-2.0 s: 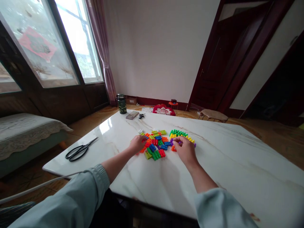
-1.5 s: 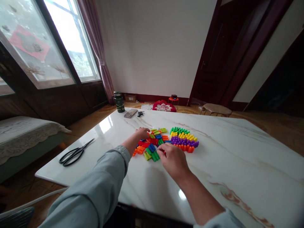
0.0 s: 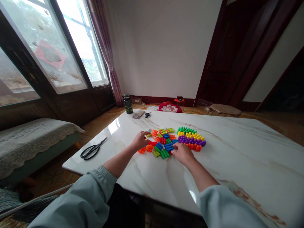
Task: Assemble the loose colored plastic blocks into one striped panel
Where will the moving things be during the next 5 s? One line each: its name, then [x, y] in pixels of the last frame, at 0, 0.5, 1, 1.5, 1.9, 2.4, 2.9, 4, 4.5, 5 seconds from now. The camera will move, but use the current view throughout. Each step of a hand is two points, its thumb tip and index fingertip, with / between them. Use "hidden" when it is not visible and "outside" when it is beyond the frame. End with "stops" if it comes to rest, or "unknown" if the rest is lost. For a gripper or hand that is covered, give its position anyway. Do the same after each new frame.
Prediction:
orange plastic block: [172, 137] [172, 137] [174, 135] [172, 135] [169, 135] [165, 135] [172, 143] [207, 148] [204, 147] hidden
orange plastic block: hidden hidden hidden hidden hidden [159, 138] [160, 141] [158, 142] [158, 142] [162, 147]
left hand: [149, 141]/[151, 134] [168, 136]/[170, 132] [173, 137]/[176, 133] [154, 140]/[154, 136] [158, 142]/[160, 136] [163, 132]/[163, 135] [170, 140]/[169, 144] [168, 142]/[166, 143] [169, 143]/[166, 143] [163, 134]/[167, 140]
right hand: [173, 151]/[172, 147] [169, 150]/[167, 150] [178, 144]/[175, 147] [176, 143]/[173, 145] [177, 142]/[175, 145] [176, 142]/[175, 138] [172, 145]/[171, 143] [211, 152]/[208, 148] [205, 153]/[201, 151] [187, 143]/[184, 144]

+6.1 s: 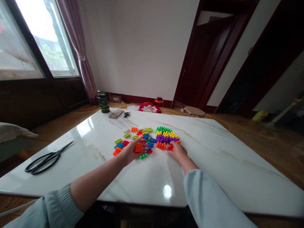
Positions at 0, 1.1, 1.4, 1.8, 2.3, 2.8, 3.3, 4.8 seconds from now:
orange plastic block: [138, 148] [139, 149] [138, 149] [138, 148] [139, 148] [139, 148] [139, 149] [168, 140]

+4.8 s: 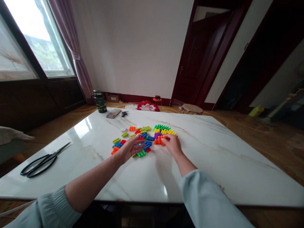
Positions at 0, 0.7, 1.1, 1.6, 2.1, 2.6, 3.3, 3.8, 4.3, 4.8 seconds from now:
orange plastic block: [166, 137] [176, 143] stops
orange plastic block: [132, 129] [132, 129] [132, 129] [132, 129] [134, 126] [134, 129] [133, 134] [129, 146] [123, 146] [132, 145]
green plastic block: hidden hidden hidden [136, 146] [136, 146] [136, 146] [136, 146] [140, 142] [143, 137] [141, 135]
left hand: [140, 134]/[141, 136] [134, 135]/[134, 136] [134, 135]/[134, 137] [128, 133]/[131, 130] [134, 131]/[136, 129] [137, 136]/[142, 133] [133, 138]/[134, 134] [138, 150]/[135, 145] [133, 150]/[130, 146] [141, 149]/[138, 142]
right hand: [163, 140]/[163, 138] [177, 145]/[177, 142] [176, 148]/[174, 148] [150, 166]/[150, 162] [148, 174]/[148, 169] [147, 176]/[146, 169] [147, 166]/[146, 159] [139, 140]/[138, 142] [144, 142]/[144, 140] [137, 143]/[138, 144]

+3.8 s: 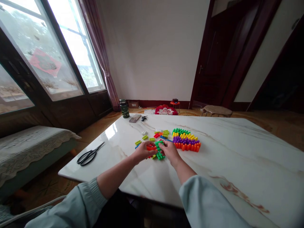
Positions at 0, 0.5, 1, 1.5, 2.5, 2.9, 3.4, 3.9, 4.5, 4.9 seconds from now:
orange plastic block: [151, 147] [146, 146] [154, 145] [175, 147] stops
orange plastic block: hidden hidden hidden [147, 147] [152, 147] [160, 144] [165, 140] [160, 143] [191, 153] [187, 149]
green plastic block: [159, 144] [162, 140] [161, 138] stops
left hand: [158, 152]/[155, 147] [153, 152]/[151, 148] [160, 151]/[158, 145] [149, 150]/[150, 148] [149, 134]/[155, 138] [161, 147]/[161, 139] [162, 145]/[161, 143] [160, 147]/[158, 141] [153, 144]/[153, 139] [151, 145]/[152, 141]
right hand: [158, 143]/[158, 145] [163, 145]/[163, 143] [157, 145]/[158, 146] [180, 149]/[179, 150] [164, 148]/[164, 146] [158, 148]/[159, 145] [160, 141]/[160, 139] [157, 144]/[157, 143] [193, 157]/[194, 155] [186, 152]/[188, 151]

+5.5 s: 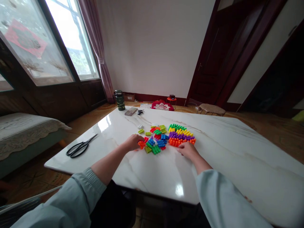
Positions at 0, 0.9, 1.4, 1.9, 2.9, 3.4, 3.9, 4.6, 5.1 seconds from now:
orange plastic block: [142, 144] [158, 141] [162, 141] [189, 138] hidden [184, 145] [186, 145] stops
left hand: [139, 146]/[145, 142] [161, 142]/[161, 141] [153, 144]/[159, 145] [151, 142]/[154, 140] [148, 145]/[152, 144] [148, 145]/[152, 144] [148, 144]/[152, 144] [155, 127]/[157, 124] [158, 131]/[160, 128]
right hand: [178, 150]/[179, 152] [160, 136]/[159, 141] [158, 147]/[159, 142] [186, 141]/[187, 138] unknown

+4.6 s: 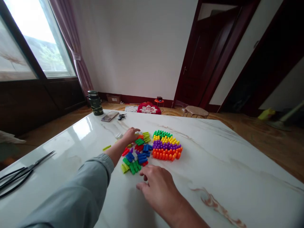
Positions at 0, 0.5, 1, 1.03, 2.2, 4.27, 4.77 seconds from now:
orange plastic block: hidden [142, 137] [137, 143] [136, 145] [187, 145] [179, 156] [179, 156]
left hand: [137, 135]/[140, 131] [141, 140]/[143, 136] [137, 140]/[140, 140] [137, 142]/[140, 143] [136, 150]/[136, 146] [117, 147]/[121, 145] [130, 183]/[140, 169]
right hand: [138, 185]/[139, 177] [134, 189]/[136, 180] [146, 159]/[147, 149] [145, 158]/[147, 148] [182, 147]/[185, 144] [160, 167]/[155, 162] [152, 158]/[147, 154]

